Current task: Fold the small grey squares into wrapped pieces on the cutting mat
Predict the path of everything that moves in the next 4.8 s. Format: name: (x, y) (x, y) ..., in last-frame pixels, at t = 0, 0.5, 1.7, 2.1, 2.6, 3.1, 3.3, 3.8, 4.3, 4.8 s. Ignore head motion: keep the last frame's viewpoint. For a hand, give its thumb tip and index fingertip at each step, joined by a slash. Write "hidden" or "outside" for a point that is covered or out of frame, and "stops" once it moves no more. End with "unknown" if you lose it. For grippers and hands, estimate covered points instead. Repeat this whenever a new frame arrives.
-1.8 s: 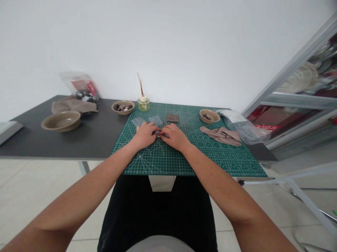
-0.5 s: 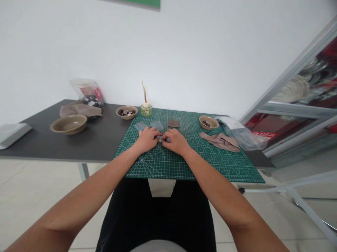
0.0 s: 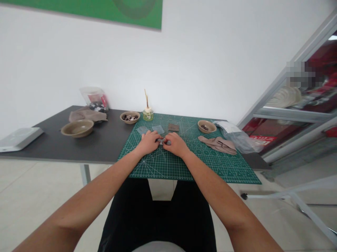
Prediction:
small grey square sheet: (162, 142) (161, 142) (161, 141) (161, 141) (164, 141) (162, 142) (162, 142) (164, 137) stops
left hand: (159, 141)/(162, 141) (159, 141)/(162, 141) (159, 141)/(162, 140) (159, 141)/(162, 140) (161, 141)/(162, 141) (160, 137)/(158, 136) (160, 137)/(158, 135) (157, 134)/(155, 131) (159, 132)/(158, 131) (162, 136)/(157, 131)
right hand: (163, 144)/(165, 145) (162, 143)/(164, 144) (163, 141)/(165, 143) (162, 142)/(163, 143) (163, 145)/(164, 138) (162, 145)/(165, 139) (163, 146)/(166, 141) (166, 140)/(167, 133) (166, 136)/(166, 135) (166, 137)/(166, 137)

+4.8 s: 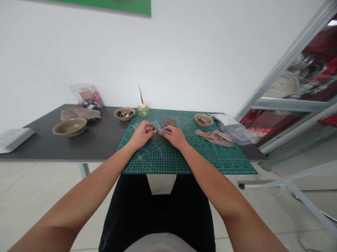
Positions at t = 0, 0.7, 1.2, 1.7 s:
right hand: (162, 133)/(162, 132) (161, 134)/(155, 128) stops

